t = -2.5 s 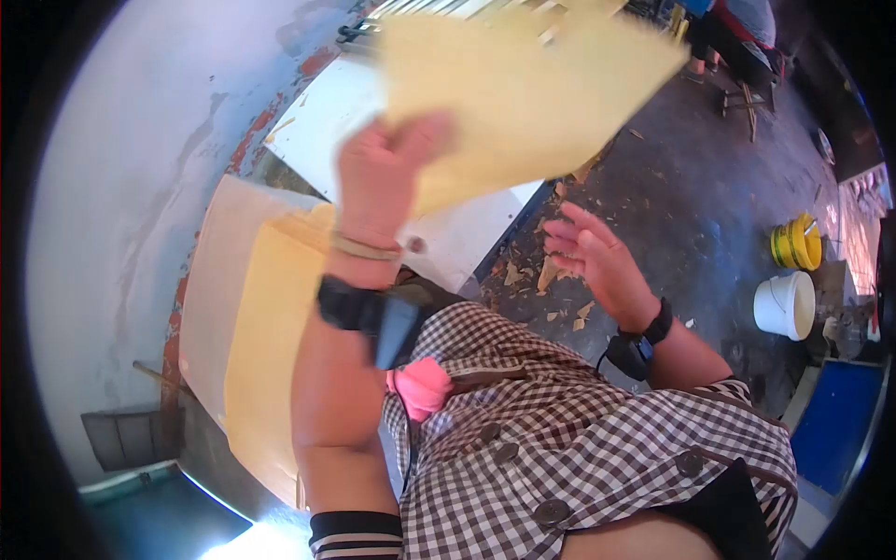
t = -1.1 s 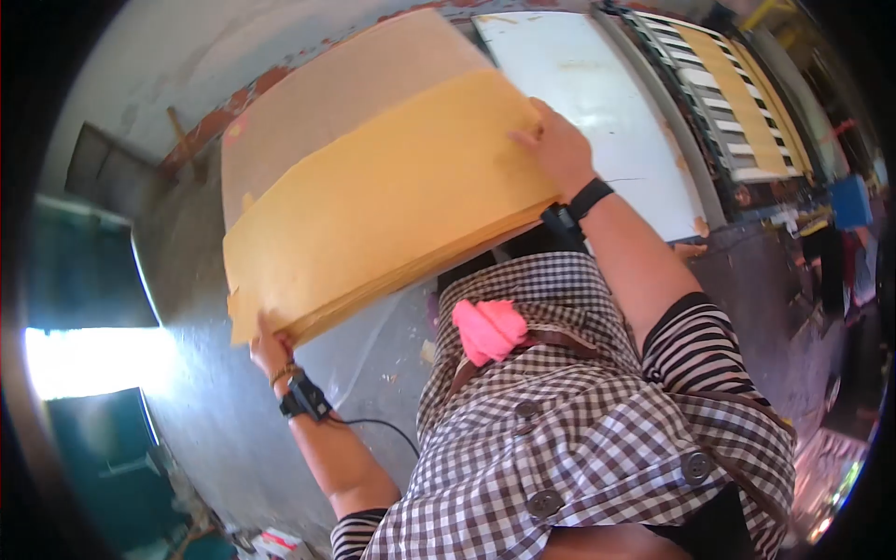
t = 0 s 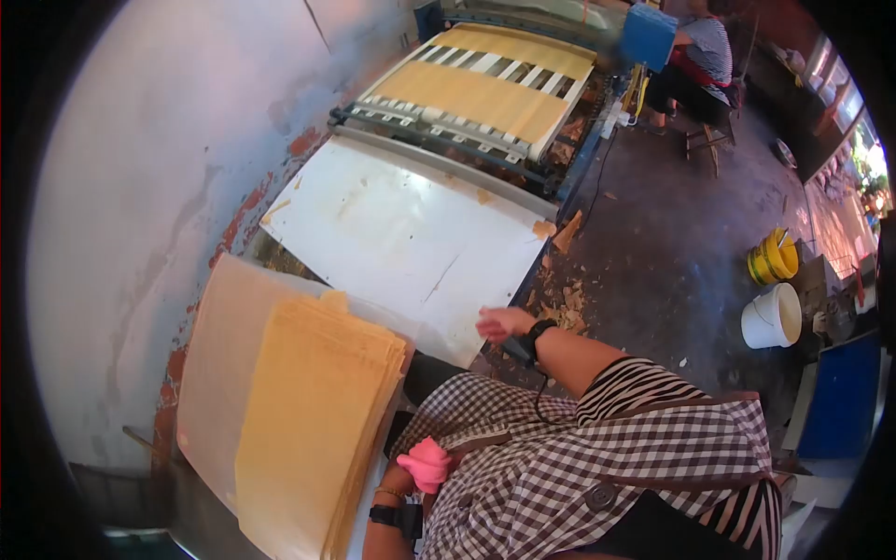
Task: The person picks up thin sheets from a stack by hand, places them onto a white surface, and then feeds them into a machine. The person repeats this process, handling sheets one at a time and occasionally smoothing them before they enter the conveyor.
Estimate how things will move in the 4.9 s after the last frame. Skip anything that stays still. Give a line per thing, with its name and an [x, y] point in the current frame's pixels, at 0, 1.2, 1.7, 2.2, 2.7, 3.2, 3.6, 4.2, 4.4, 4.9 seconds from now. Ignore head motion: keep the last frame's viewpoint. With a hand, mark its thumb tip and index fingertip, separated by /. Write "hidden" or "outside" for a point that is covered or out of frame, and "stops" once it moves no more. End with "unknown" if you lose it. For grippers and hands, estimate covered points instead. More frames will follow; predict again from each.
left hand: [436, 474]/[435, 460] [430, 428]/[430, 428] [432, 421]/[431, 420] [432, 420]/[431, 418] [431, 427]/[430, 423] [423, 425]/[422, 420] [420, 427]/[419, 421] [417, 437]/[413, 428] [421, 431]/[417, 422] [424, 434]/[422, 423]
right hand: [480, 311]/[477, 322] [486, 431]/[477, 391] [487, 422]/[477, 380] [487, 426]/[476, 384] [486, 423]/[478, 382] [485, 423]/[475, 382] [486, 423]/[476, 383] [472, 433]/[466, 396] [477, 428]/[473, 388] [479, 436]/[475, 398]

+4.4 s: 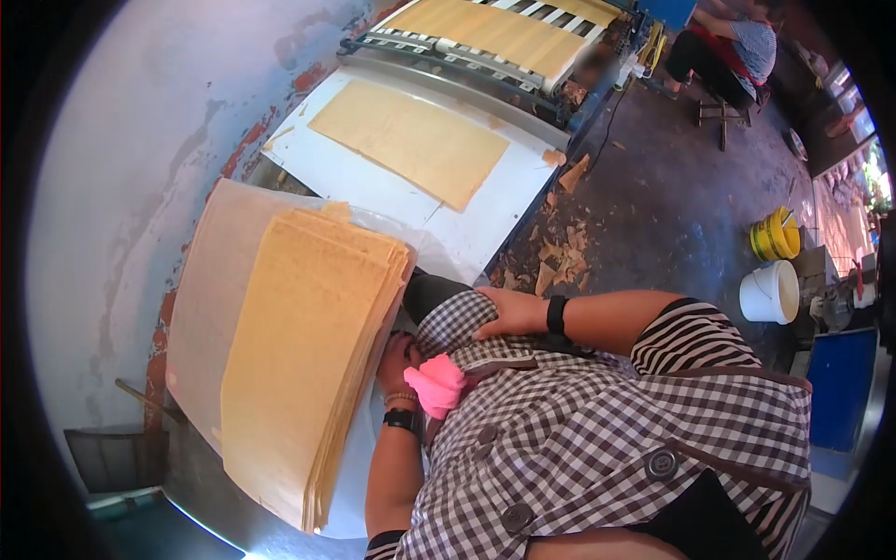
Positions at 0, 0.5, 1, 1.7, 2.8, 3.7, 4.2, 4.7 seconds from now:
thin yellow sheets (pair): [409, 141] [409, 141] [409, 141] [404, 144] [453, 187] [303, 240] [354, 225] [371, 197]
left hand: [414, 349]/[410, 339] [418, 352]/[415, 341] [374, 360]/[372, 351] [404, 350]/[400, 341] [485, 256]/[500, 232] [160, 346]/[163, 344] [188, 327]/[154, 335] [452, 210]/[447, 180]
right hand: [479, 338]/[475, 296] [482, 345]/[477, 304] [423, 342]/[422, 302] [485, 173]/[470, 195] [538, 243]/[523, 249] [466, 153]/[457, 155] [486, 154]/[483, 154] [525, 150]/[508, 155]

